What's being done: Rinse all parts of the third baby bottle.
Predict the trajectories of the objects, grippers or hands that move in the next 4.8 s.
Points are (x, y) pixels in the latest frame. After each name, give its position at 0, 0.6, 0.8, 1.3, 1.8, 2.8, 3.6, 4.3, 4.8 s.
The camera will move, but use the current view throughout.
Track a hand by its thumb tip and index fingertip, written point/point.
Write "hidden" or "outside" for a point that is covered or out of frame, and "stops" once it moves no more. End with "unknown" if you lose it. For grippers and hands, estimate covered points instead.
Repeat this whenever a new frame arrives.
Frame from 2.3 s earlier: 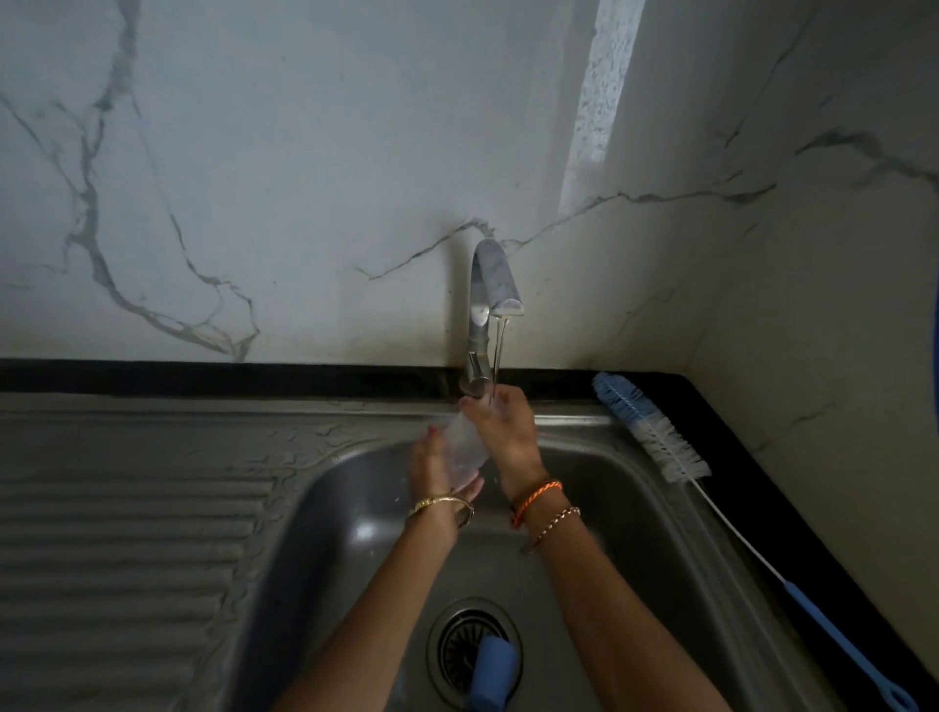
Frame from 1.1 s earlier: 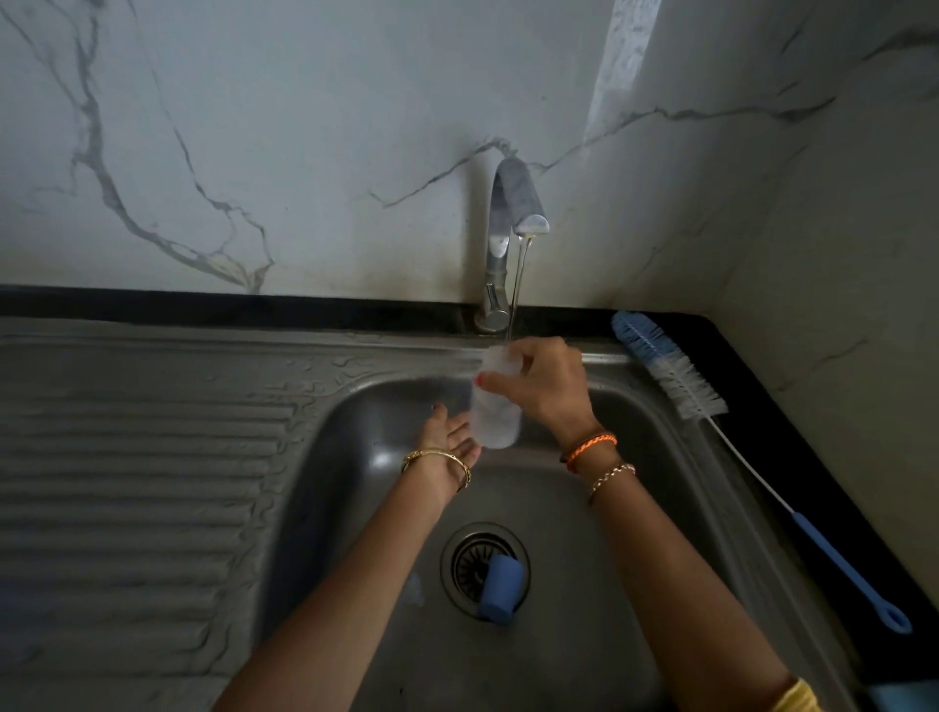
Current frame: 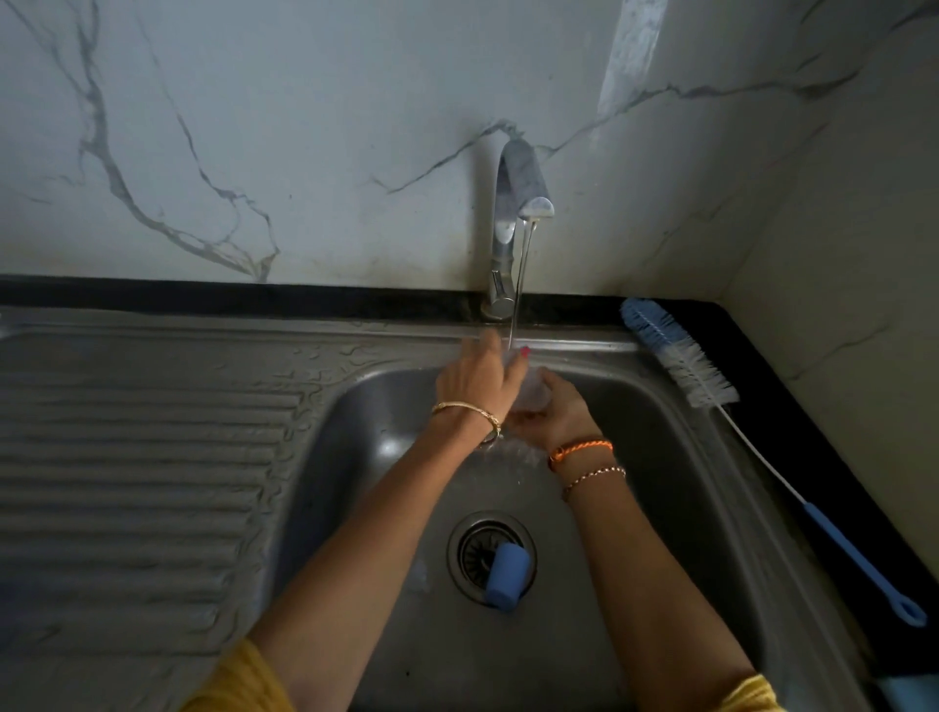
clear baby bottle: (525, 389) (502, 357) (504, 345) (511, 353) (523, 385) (481, 416) (190, 395) outside outside
left hand: (519, 340)/(493, 337) (438, 379)/(466, 407) (434, 389)/(459, 408) (428, 404)/(450, 420) (536, 392)/(528, 344) (508, 424)/(478, 362) (171, 329)/(168, 348) outside outside
right hand: (529, 363)/(510, 367) (483, 349)/(515, 312) (487, 326)/(522, 300) (495, 324)/(525, 313) (532, 380)/(515, 389) (500, 426)/(489, 413) (200, 420)/(235, 348) outside outside

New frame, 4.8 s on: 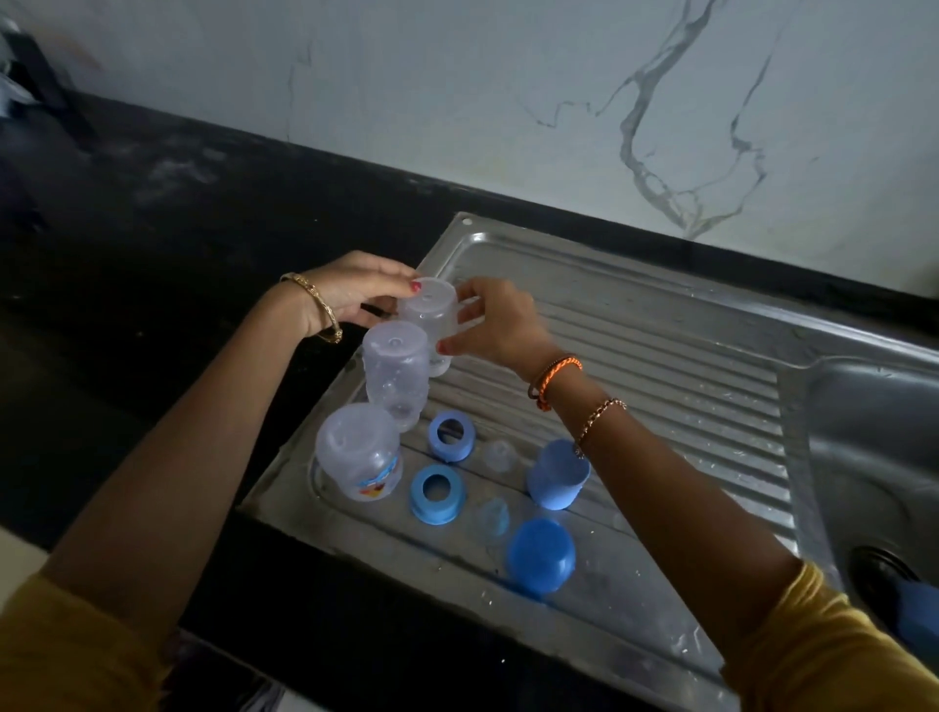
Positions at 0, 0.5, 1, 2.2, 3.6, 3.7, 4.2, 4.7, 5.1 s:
left hand: (419, 291)/(433, 285) (426, 262)/(431, 265) (755, 347)/(752, 321) (805, 534)/(798, 499) outside outside outside outside outside
right hand: (436, 347)/(450, 299) (449, 352)/(460, 301) (807, 338)/(805, 332) (882, 566)/(862, 532) outside outside outside outside outside

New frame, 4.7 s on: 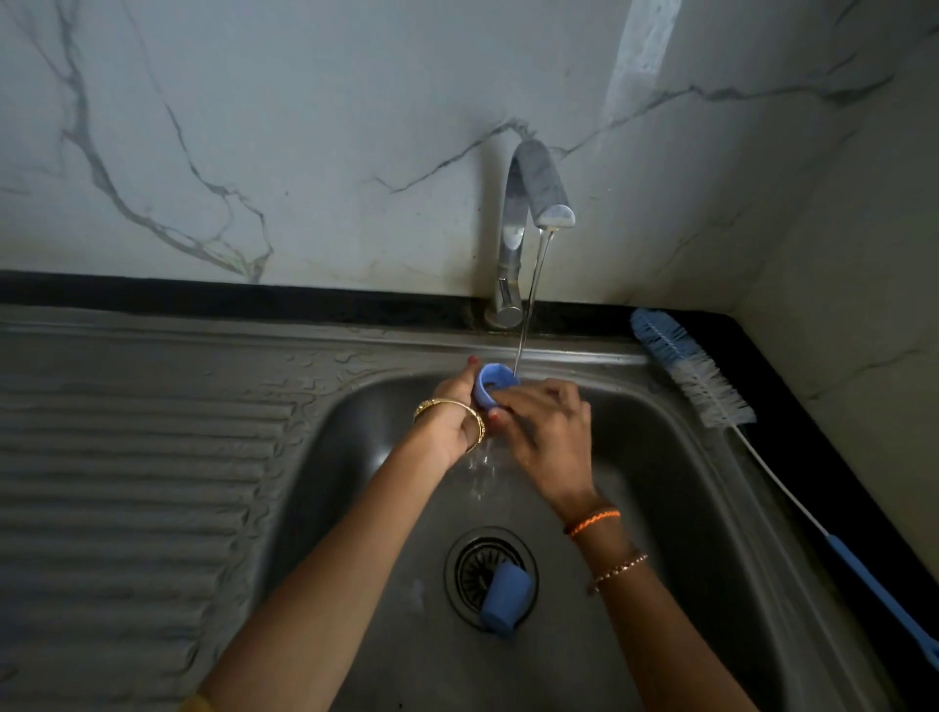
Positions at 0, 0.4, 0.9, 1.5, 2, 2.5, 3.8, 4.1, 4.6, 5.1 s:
blue bottle screw ring: (496, 385) (514, 401) (510, 397) (527, 383) (506, 420) (497, 436) outside outside outside outside
left hand: (472, 359)/(503, 378) (503, 370)/(509, 376) (503, 391)/(497, 365) (548, 398)/(524, 381) (474, 446)/(468, 420) (434, 488)/(441, 489) outside outside outside (147, 468)/(193, 435)
right hand: (492, 409)/(487, 392) (534, 380)/(510, 396) (508, 377)/(491, 369) (536, 364)/(520, 374) (491, 418)/(495, 393) (490, 448)/(482, 427) outside outside outside (278, 452)/(274, 447)

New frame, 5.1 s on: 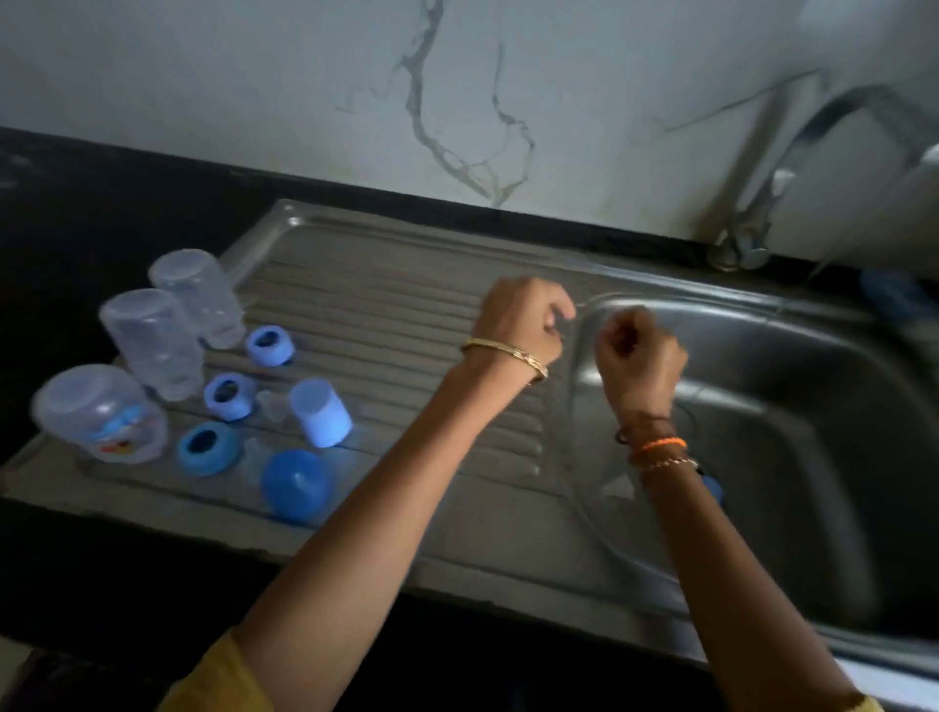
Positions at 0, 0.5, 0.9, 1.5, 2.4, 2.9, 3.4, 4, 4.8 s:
clear silicone bottle nipple: (619, 486) (655, 441) (685, 404) (732, 345) (751, 337) (748, 333) (749, 340) (763, 340) (768, 320)
left hand: (540, 328)/(569, 309) (607, 448)/(606, 434) (631, 420)/(625, 409) (725, 344)/(741, 344) (737, 323)/(750, 341) (734, 321)/(730, 342) (721, 311)/(737, 352) (750, 337)/(736, 328) (730, 359)/(760, 350)
right hand: (604, 337)/(603, 333) (606, 481)/(628, 474) (643, 445)/(641, 440) (740, 356)/(738, 344) (746, 343)/(740, 344) (771, 315)/(765, 336) (750, 314)/(760, 340) (782, 315)/(752, 329) (756, 325)/(763, 304)

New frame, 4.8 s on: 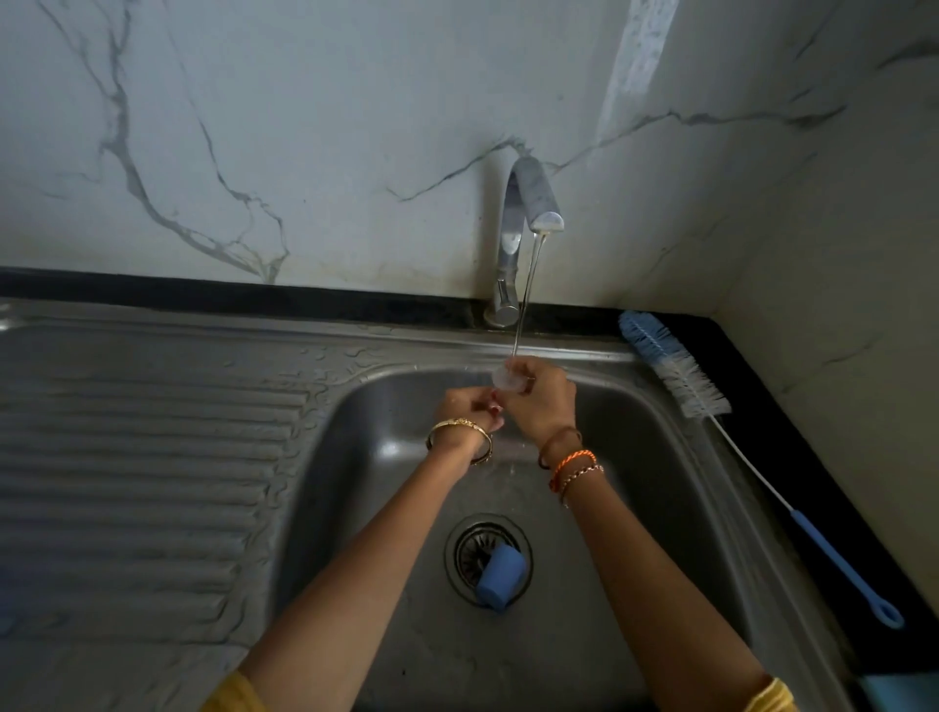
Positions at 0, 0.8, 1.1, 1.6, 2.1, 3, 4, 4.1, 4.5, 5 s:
clear silicone bottle nipple: (509, 377) (482, 456) (510, 411) (306, 422) (45, 436) outside outside outside hidden hidden
blue bottle cap: (500, 575) (500, 575) (500, 575) (500, 575) (500, 575) (500, 575) (500, 575) (493, 578) (488, 431) (506, 383)
left hand: (493, 418)/(508, 408) (456, 467)/(462, 459) (452, 472)/(461, 468) (411, 526)/(417, 517) outside/(17, 390) outside (459, 570)/(459, 556) (454, 558)/(453, 549) (456, 458)/(459, 451) (456, 424)/(457, 416)
right hand: (496, 384)/(507, 360) (480, 457)/(491, 442) (507, 417)/(483, 402) (495, 528)/(491, 524) (38, 445)/(52, 410) outside (484, 563)/(521, 540) (474, 567)/(502, 547) (490, 420)/(491, 414) (508, 392)/(506, 393)

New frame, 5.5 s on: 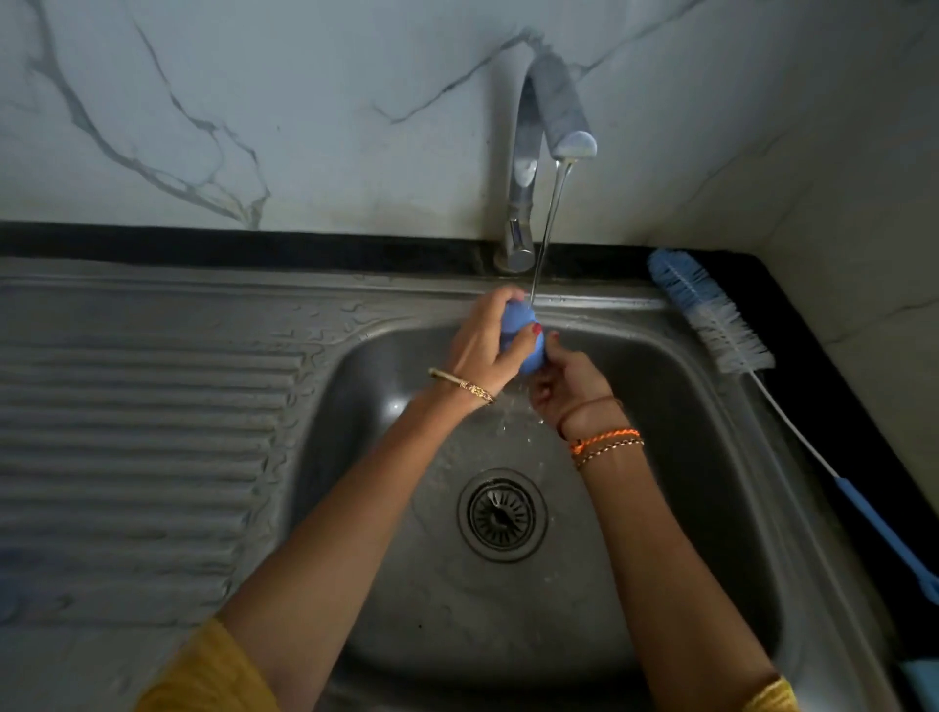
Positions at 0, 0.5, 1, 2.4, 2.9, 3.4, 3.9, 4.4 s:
blue bottle cap: (522, 336) (516, 348) (519, 336) (510, 328) (492, 344) (527, 318) (537, 324) (511, 305)
left hand: (526, 325)/(518, 299) (485, 326)/(500, 350) (492, 311)/(508, 328) (480, 311)/(515, 324) (473, 341)/(482, 337) (514, 321)/(510, 297) (534, 268)/(508, 266) (504, 291)/(521, 322)
right hand: (541, 335)/(535, 345) (528, 342)/(519, 353) (531, 346)/(531, 352) (489, 324)/(511, 304) (477, 336)/(501, 321) (532, 303)/(534, 298) (529, 284)/(516, 300) (485, 280)/(508, 261)

